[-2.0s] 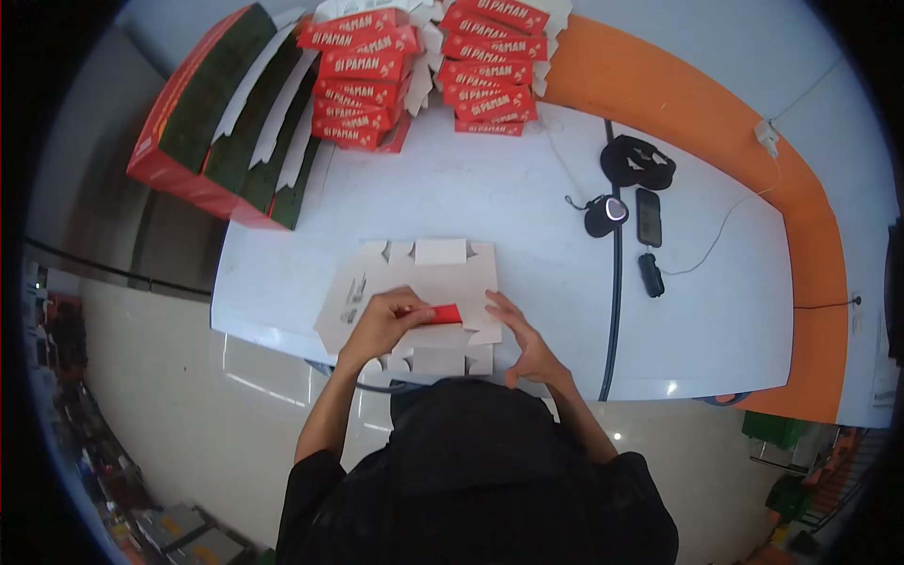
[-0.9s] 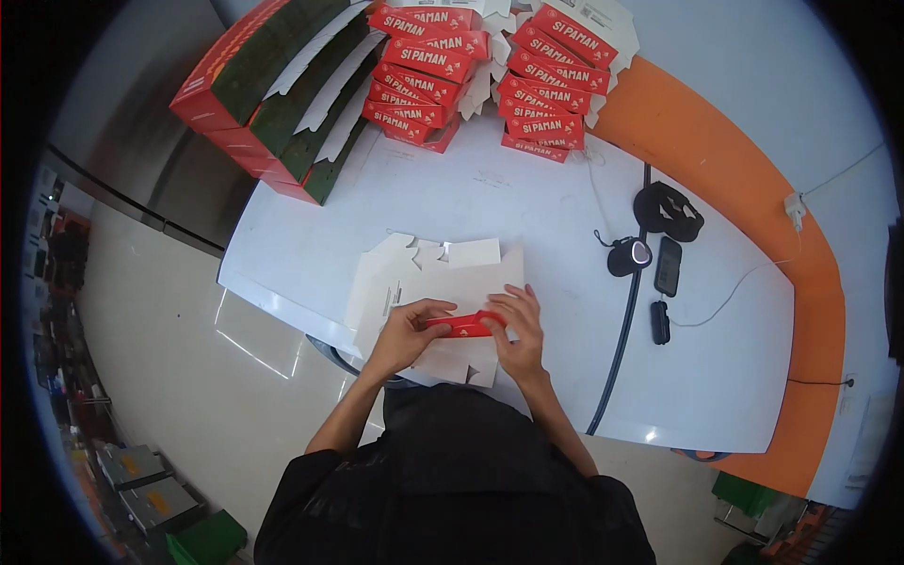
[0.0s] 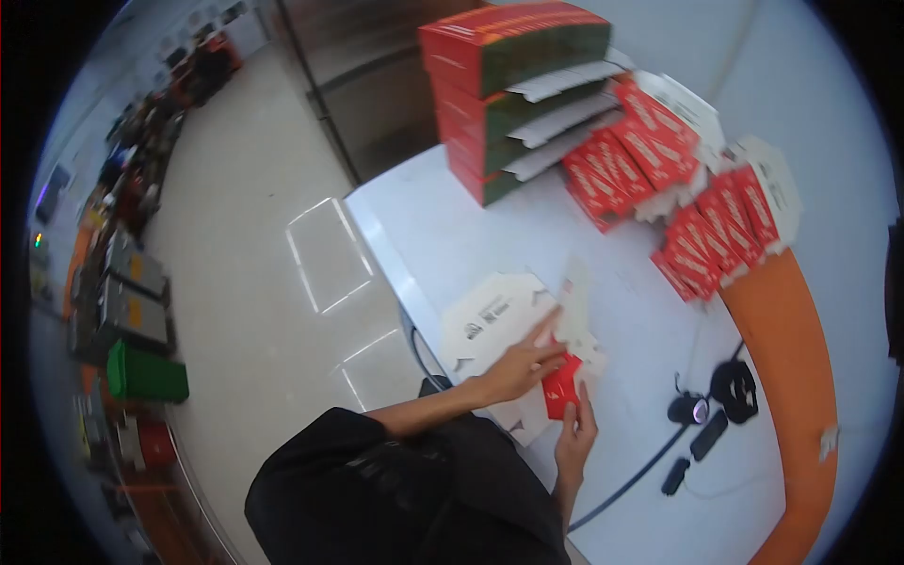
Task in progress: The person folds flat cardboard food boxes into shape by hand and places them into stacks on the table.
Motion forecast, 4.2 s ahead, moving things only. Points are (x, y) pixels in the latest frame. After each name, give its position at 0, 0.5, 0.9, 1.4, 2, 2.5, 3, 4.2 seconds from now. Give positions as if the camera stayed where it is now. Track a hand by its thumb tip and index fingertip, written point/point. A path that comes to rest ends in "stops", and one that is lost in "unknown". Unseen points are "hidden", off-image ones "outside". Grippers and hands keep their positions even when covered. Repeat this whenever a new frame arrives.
red and white cardboard food box: (569, 346) (584, 358) (623, 414) (592, 377) (584, 386) (590, 369) (598, 383) (683, 112)
red and white cardboard food box: (497, 336) (497, 336) (497, 336) (497, 336) (497, 336) (497, 336) (497, 336) (527, 353)
left hand: (558, 363)/(567, 349) (553, 397)/(575, 391) (557, 409)/(583, 369) (542, 379)/(553, 350) (567, 406)/(570, 400) (560, 384)/(553, 379) (566, 404)/(558, 400) (505, 426)/(519, 420)
right hand: (572, 402)/(578, 384) (564, 402)/(568, 395) (637, 443)/(656, 403) (559, 406)/(558, 394) (565, 416)/(578, 398) (624, 428)/(641, 421) (593, 406)/(603, 394) (730, 201)/(765, 188)

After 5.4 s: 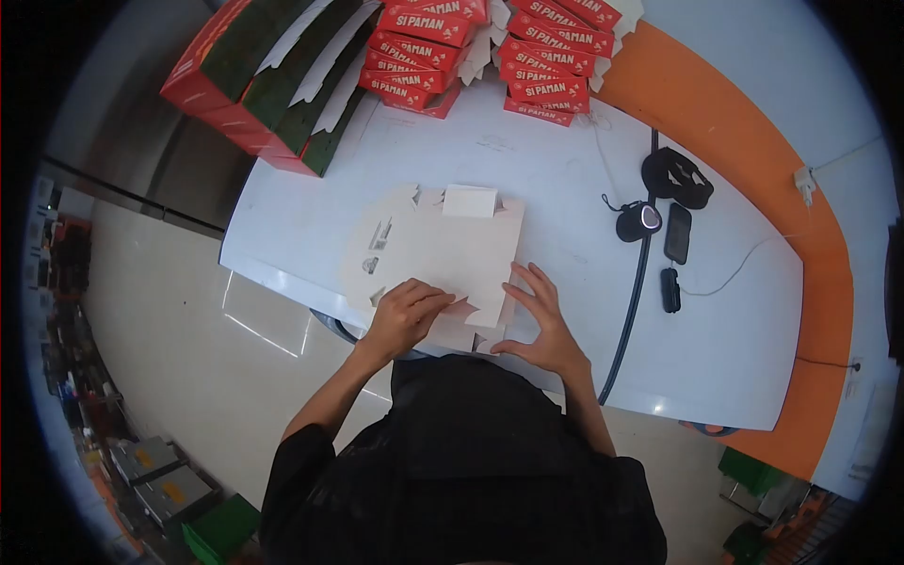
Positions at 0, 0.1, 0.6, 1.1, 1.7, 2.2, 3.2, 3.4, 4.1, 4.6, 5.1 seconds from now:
red and white cardboard food box: (438, 261) (440, 265) (444, 267) (419, 274) (437, 258) (463, 249) (478, 239) (465, 249) (457, 257) (445, 268) (445, 271)
left hand: (438, 310)/(451, 298) (445, 307)/(457, 297) (448, 291)/(455, 292) (455, 299)/(462, 292) (429, 280)/(430, 254) (467, 298)/(474, 282) (447, 298)/(430, 275) (428, 289)/(419, 243) (447, 301)/(442, 299) (440, 306)/(432, 311) (444, 319)/(437, 312)
right hand: (494, 343)/(501, 291) (491, 325)/(492, 295) (485, 288)/(490, 276) (482, 301)/(472, 288) (482, 293)/(479, 279) (486, 298)/(481, 287) (485, 306)/(477, 288) (489, 295)/(481, 286) (476, 293)/(475, 269) (461, 309)/(456, 285) (451, 308)/(447, 289)

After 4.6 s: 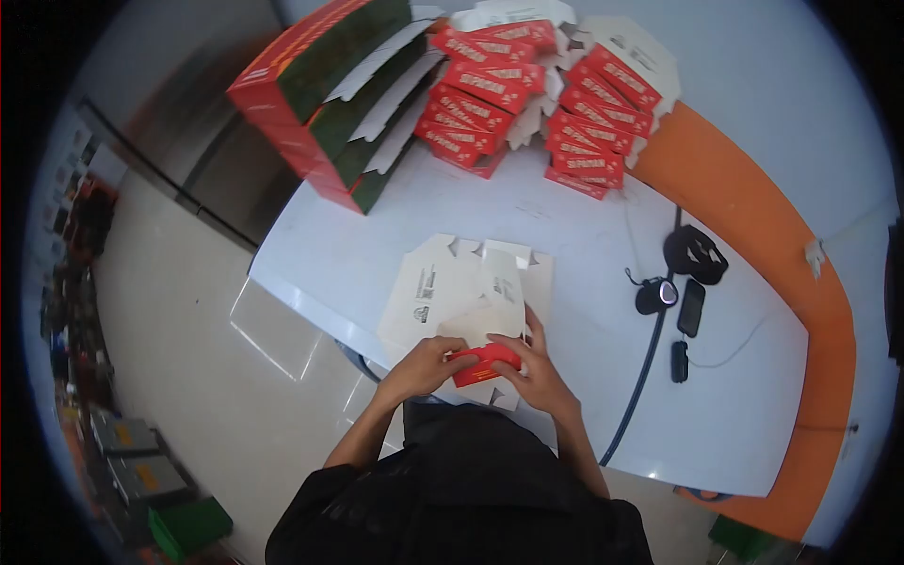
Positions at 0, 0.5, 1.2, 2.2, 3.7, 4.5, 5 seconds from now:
red and white cardboard food box: (483, 325) (478, 328) (540, 5) hidden hidden (487, 13) (487, 13)
red and white cardboard food box: (441, 290) (441, 290) (471, 308) (473, 307) (455, 322) (478, 297) (501, 290)
left hand: (475, 358)/(466, 362) (478, 371)/(472, 363) (490, 386)/(505, 342) (484, 363)/(492, 356) (495, 340)/(499, 337) (484, 401)/(495, 381) (480, 332)/(485, 317)
right hand: (494, 364)/(493, 341) (485, 362)/(483, 344) (515, 25)/outside (538, 387)/(547, 363) (506, 345)/(499, 325) (532, 328)/(531, 327) (505, 344)/(507, 338)

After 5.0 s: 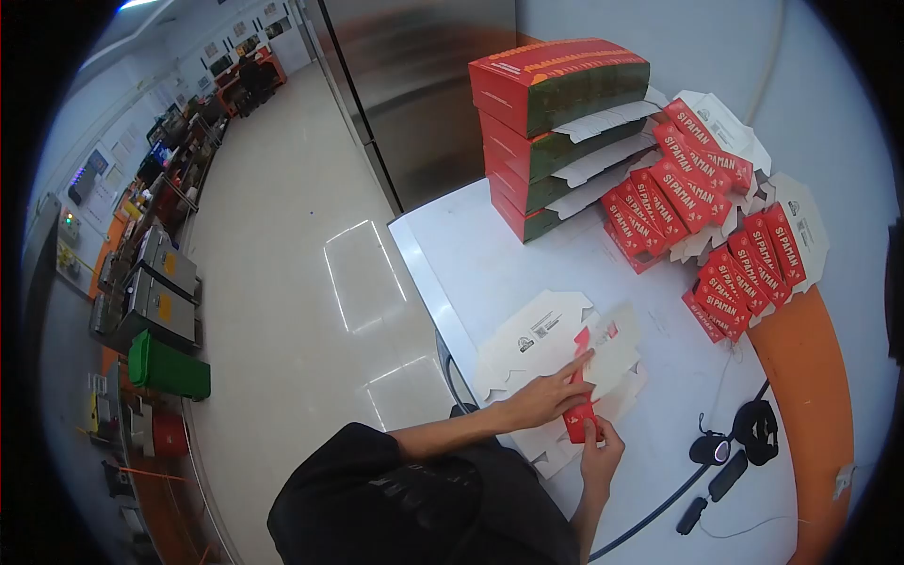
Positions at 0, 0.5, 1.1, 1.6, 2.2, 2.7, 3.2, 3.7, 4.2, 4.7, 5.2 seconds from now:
red and white cardboard food box: (600, 374) (632, 385) (643, 414) (598, 400) (588, 408) (595, 388) (622, 405) (621, 378) (791, 255) (771, 144) hidden
red and white cardboard food box: (530, 350) (530, 350) (530, 350) (530, 350) (530, 350) (530, 350) (530, 350) (530, 350) (530, 350) (530, 350) (572, 379)
left hand: (579, 401)/(590, 391) (577, 440)/(605, 432) (571, 415)/(586, 377) (567, 435)/(593, 417) (575, 436)/(580, 428) (570, 382)/(562, 385) (582, 419)/(572, 417) (599, 410)/(596, 406) (573, 442)/(608, 405) (529, 457)/(568, 437) (525, 436)/(547, 430)
right hand: (588, 421)/(590, 418) (586, 432)/(590, 423) (549, 459)/(588, 403) (577, 439)/(576, 430) (570, 450)/(597, 412) (640, 454)/(659, 444) (617, 422)/(624, 413) (570, 430)/(626, 400) (743, 304)/(803, 294) (759, 268)/(806, 251) (568, 476)/(592, 452)

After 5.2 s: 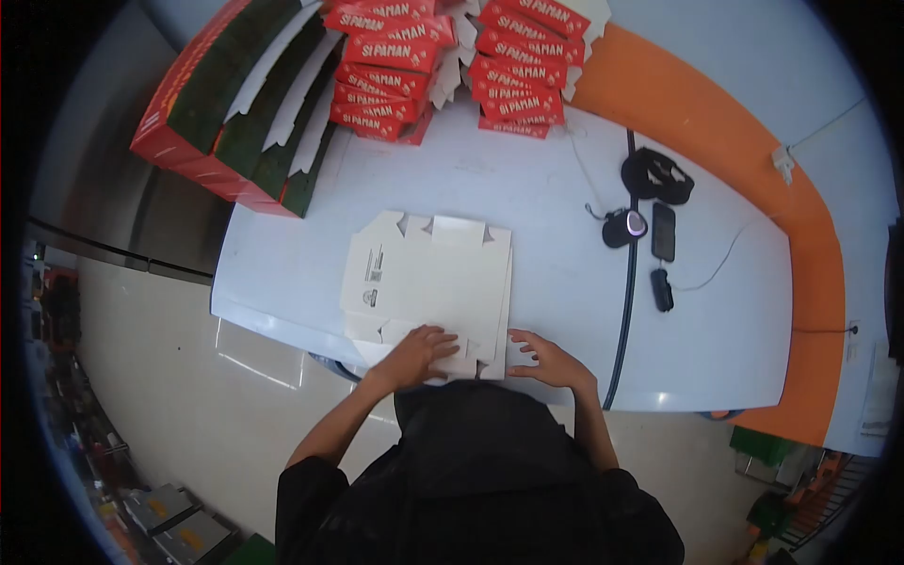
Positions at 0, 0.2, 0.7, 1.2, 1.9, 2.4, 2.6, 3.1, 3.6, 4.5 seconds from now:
red and white cardboard food box: (428, 294) (430, 294) (434, 290) (430, 288) (436, 299) (431, 302) (437, 303) (427, 282) (465, 285) (502, 283)
left hand: (443, 370)/(455, 348) (447, 364)/(448, 357) (447, 363)/(457, 349) (440, 338)/(441, 327) (446, 319)/(449, 320) (466, 336)/(466, 333) (454, 331)/(456, 323) (416, 313)/(400, 284) (469, 322)/(479, 303) (449, 339)/(443, 314)
right hand: (509, 370)/(511, 330) (496, 390)/(503, 334) (487, 369)/(497, 326) (493, 355)/(494, 334) (489, 324)/(493, 312) (476, 337)/(467, 321) (470, 345)/(465, 337) (476, 325)/(482, 319) (485, 322)/(486, 316) (483, 340)/(475, 315)

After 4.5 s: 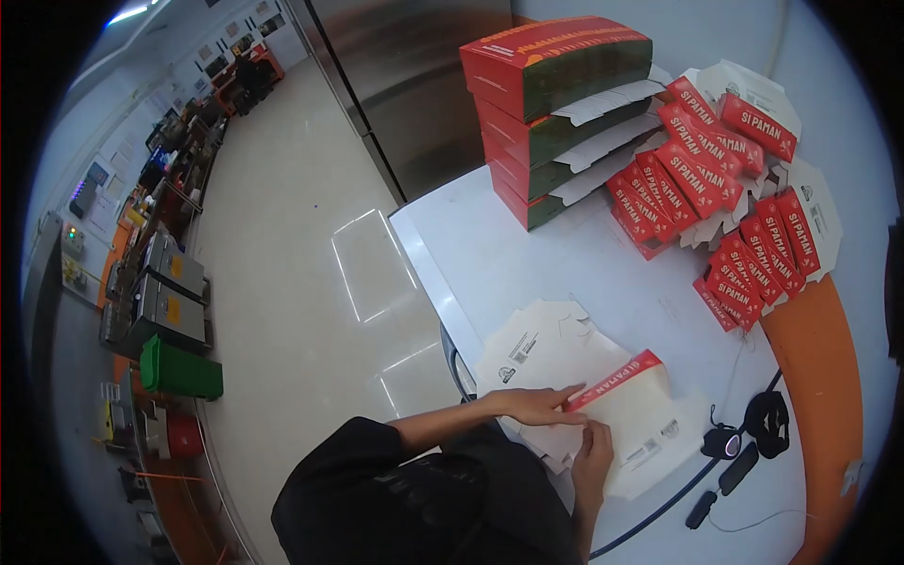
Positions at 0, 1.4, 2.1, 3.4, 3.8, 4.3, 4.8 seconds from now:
red and white cardboard food box: (633, 412) (622, 401) (610, 408) (735, 76) stops
red and white cardboard food box: (540, 360) (540, 360) (540, 360) (540, 360) (558, 376) (560, 380) (567, 381)
left hand: (574, 418)/(579, 398) (584, 403)/(579, 402) (598, 433)/(593, 429) (443, 453)/(450, 445) (520, 441)/(565, 433) (551, 427)/(552, 423) (555, 442)/(562, 434)
right hand: (581, 438)/(593, 417) (630, 451)/(654, 433) (593, 443)/(617, 418) (693, 352)/(708, 321) (551, 474)/(571, 439) (576, 470)/(585, 460) (608, 453)/(615, 452)

